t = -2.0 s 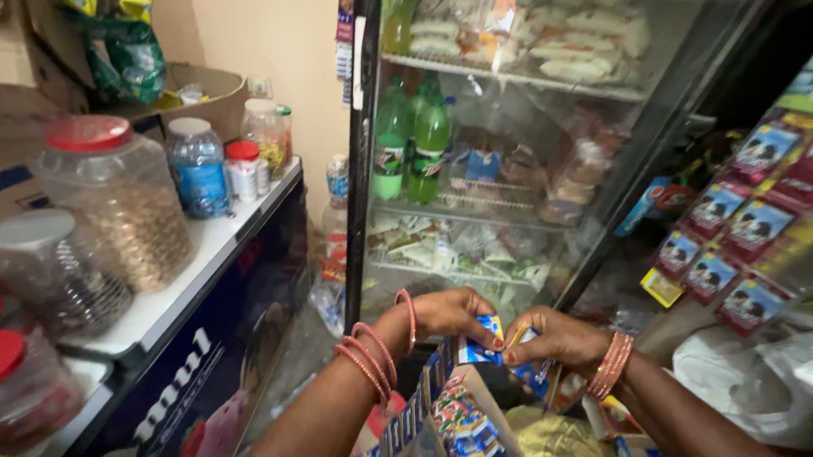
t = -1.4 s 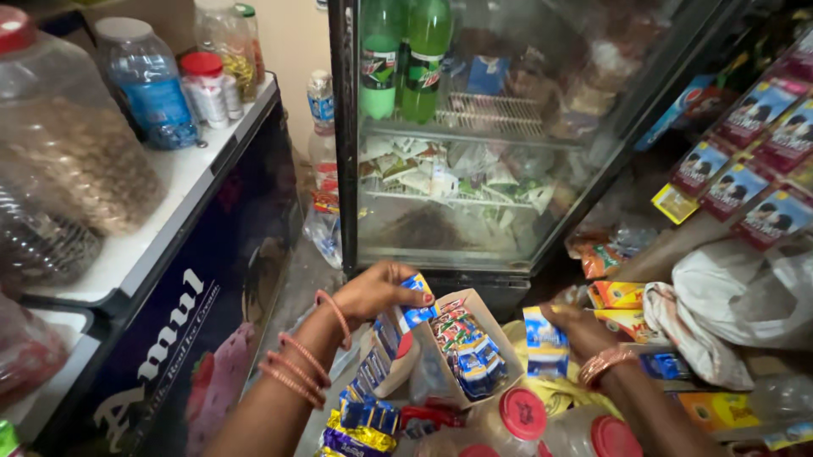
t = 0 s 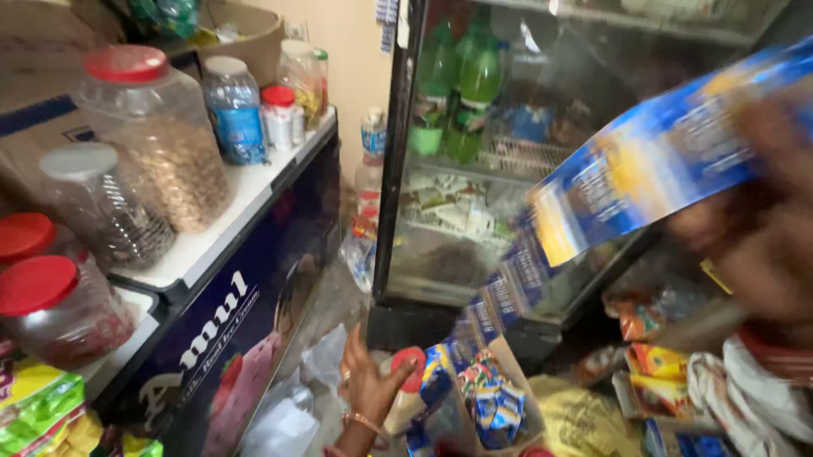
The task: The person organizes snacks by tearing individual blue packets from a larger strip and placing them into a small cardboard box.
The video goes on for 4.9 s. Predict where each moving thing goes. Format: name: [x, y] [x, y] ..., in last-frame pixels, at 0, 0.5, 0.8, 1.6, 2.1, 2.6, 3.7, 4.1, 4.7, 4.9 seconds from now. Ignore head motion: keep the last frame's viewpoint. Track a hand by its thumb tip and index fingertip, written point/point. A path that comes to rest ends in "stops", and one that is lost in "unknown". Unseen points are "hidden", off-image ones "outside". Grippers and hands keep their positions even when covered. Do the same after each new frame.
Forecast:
long strip of blue packets: [559, 226] [548, 167] [573, 225] [549, 125] [438, 91] [546, 18] [508, 245] [497, 224] [531, 248] [529, 294]
left hand: [414, 360]/[356, 324] [415, 269]/[427, 298] [359, 262]/[372, 260] [519, 348]/[508, 302] [444, 76]/[468, 60] [478, 55]/[498, 6] [535, 238]/[510, 149] [444, 265]/[476, 256] [535, 217]/[544, 221] [547, 240]/[560, 247]
right hand: [645, 183]/[645, 174] [706, 117]/[737, 87] [710, 118]/[748, 75] [791, 125]/outside [664, 209]/[612, 142] [630, 9]/outside [568, 171]/[557, 152] [616, 178]/[585, 176] [568, 245]/[586, 198] [555, 270]/[576, 233]

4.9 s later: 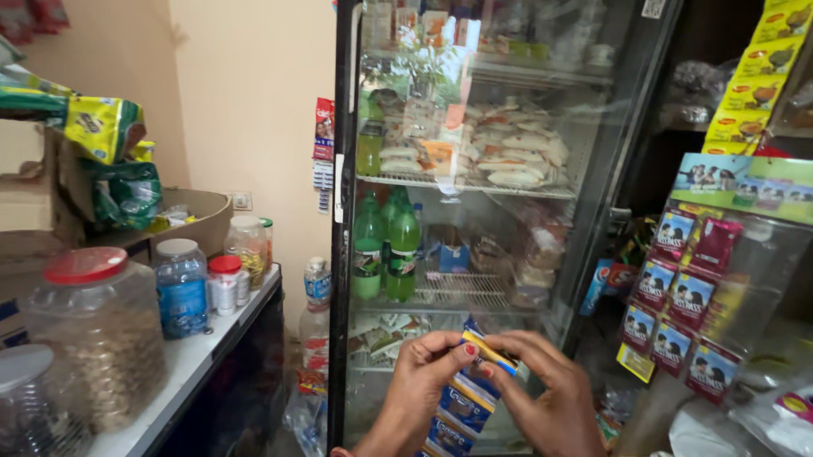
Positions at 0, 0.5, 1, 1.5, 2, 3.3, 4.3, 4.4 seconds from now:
long strip of blue packets: [467, 396] [456, 421] [458, 436] [469, 409] [469, 306] [512, 286] [504, 312] [505, 311]
left hand: [470, 348]/[482, 352] [467, 371]/[461, 332] [463, 371]/[466, 372] [494, 335]/[500, 336] [529, 261]/[526, 264] [542, 242]/[544, 246] [535, 289]/[538, 288] [537, 286]/[537, 288]
right hand: [482, 371]/[490, 338] [492, 387]/[494, 370] [497, 389]/[494, 381] [516, 339]/[516, 329] [550, 251]/[533, 253] [552, 233]/[545, 242] [550, 285]/[544, 286] [551, 283]/[545, 284]

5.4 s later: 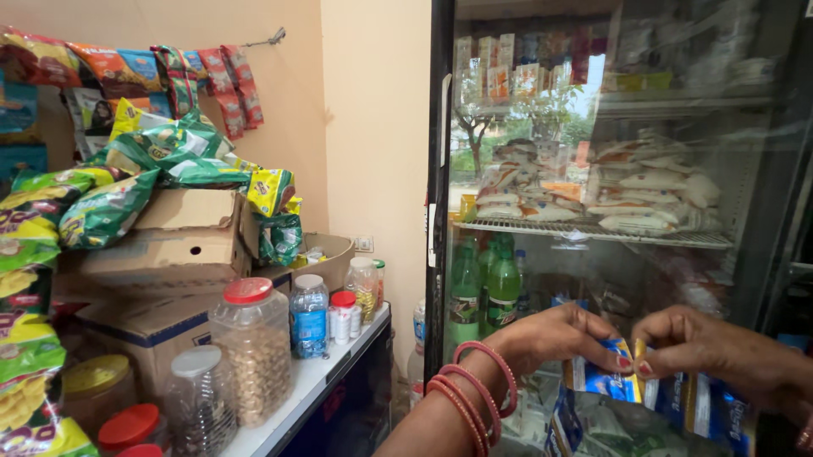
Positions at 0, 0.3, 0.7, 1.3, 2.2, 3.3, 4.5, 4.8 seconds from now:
long strip of blue packets: [584, 381] [582, 379] [581, 387] [577, 394] outside outside outside outside
short section of blue packets: hidden hidden hidden [701, 425] outside outside hidden hidden
left hand: [620, 371]/[623, 371] [613, 370]/[616, 374] [611, 390]/[608, 390] [617, 387]/[618, 387] [595, 451]/[596, 442] outside outside outside
right hand: [630, 365]/[650, 373] [627, 369]/[639, 376] [623, 398]/[625, 400] [631, 393]/[639, 398] outside/[609, 452] outside outside/[639, 427] outside

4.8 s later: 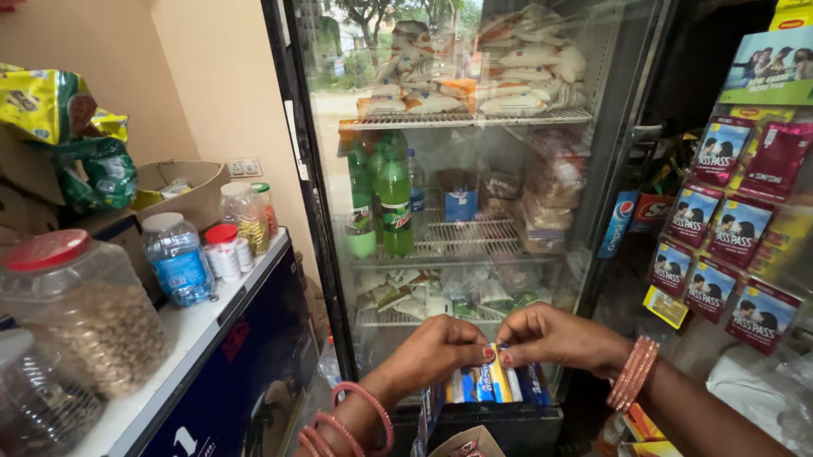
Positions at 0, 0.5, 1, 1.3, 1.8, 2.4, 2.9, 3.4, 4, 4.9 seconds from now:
long strip of blue packets: [464, 385] [473, 404] [458, 410] [450, 413] [468, 404] [525, 430] [553, 423] [491, 440] outside outside
short section of blue packets: hidden hidden hidden hidden hidden [605, 445] [646, 450] outside outside outside
left hand: [487, 353]/[486, 362] [492, 379]/[493, 382] [477, 375]/[478, 382] [480, 399]/[474, 402] [488, 380]/[488, 382] [554, 436]/[549, 435] [593, 429]/[599, 426] [553, 434]/[563, 436] outside outside
right hand: [502, 358]/[495, 357] [508, 374]/[503, 382] [496, 374]/[492, 386] [494, 397]/[496, 406] [507, 378]/[504, 380] [577, 443]/[566, 434] [612, 444]/[605, 435] [576, 447]/[569, 439] outside outside

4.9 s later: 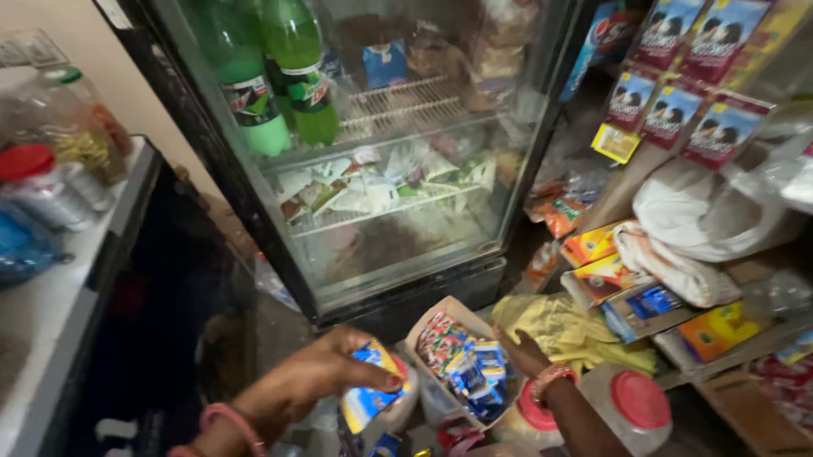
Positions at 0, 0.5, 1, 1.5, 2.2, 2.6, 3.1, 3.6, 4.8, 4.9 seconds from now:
long strip of blue packets: [371, 400] [433, 322] [472, 268] [441, 305] [443, 318] [429, 323] [418, 336] [428, 334] [414, 325] [415, 317]
left hand: [392, 386]/[393, 383] [465, 274]/[463, 271] [462, 263]/[474, 250] [464, 267]/[474, 260] [461, 271]/[454, 269] [453, 283]/[455, 288] [441, 304]/[440, 310] [441, 293]/[440, 301] [441, 299]/[445, 300] [447, 301]/[444, 305]
right hand: [494, 321]/[488, 329] [459, 297]/[453, 289] [543, 187]/[533, 180] [501, 272]/[501, 248] [487, 281]/[488, 277] [460, 288]/[448, 279] [457, 303]/[451, 305] [462, 288]/[459, 294] [462, 312]/[454, 305] [461, 315]/[457, 309]

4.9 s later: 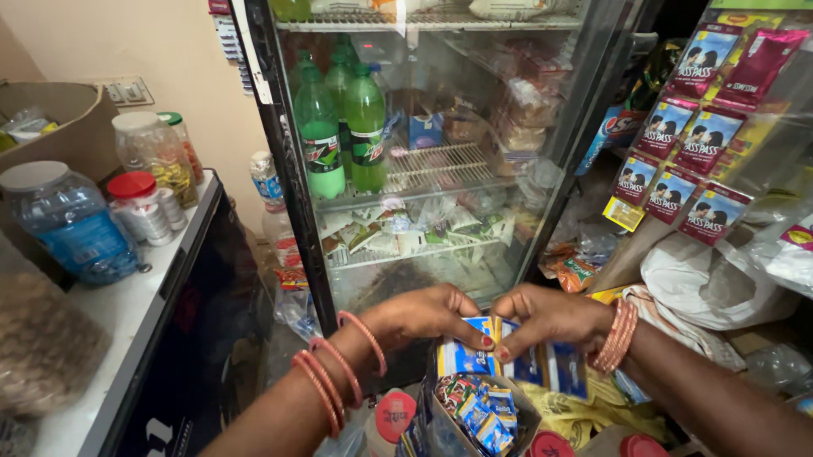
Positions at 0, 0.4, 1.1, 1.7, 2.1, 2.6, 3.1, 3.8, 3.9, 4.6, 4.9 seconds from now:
long strip of blue packets: [457, 355] [457, 331] [446, 358] [406, 380] [362, 405] [419, 411] [479, 362] outside outside [508, 447] [508, 450]
short section of blue packets: hidden [529, 325] [517, 345] [529, 353] [522, 403] hidden hidden hidden hidden hidden hidden
left hand: [487, 344]/[483, 347] [485, 328]/[483, 326] [480, 352]/[481, 349] [423, 359]/[421, 354] [373, 399]/[373, 400] [446, 366]/[448, 369] [473, 368]/[481, 363] [526, 411]/[521, 403] [527, 413]/[525, 406] [512, 407]/[514, 401] [512, 422]/[510, 426]
right hand: [500, 357]/[494, 352] [501, 331]/[503, 330] [495, 356]/[492, 347] [508, 349]/[508, 348] [510, 363]/[506, 372] [453, 421]/[440, 404] [533, 314]/[517, 300] [553, 427]/[555, 425] [551, 432]/[554, 431] [534, 413]/[513, 405] [529, 421]/[533, 419]

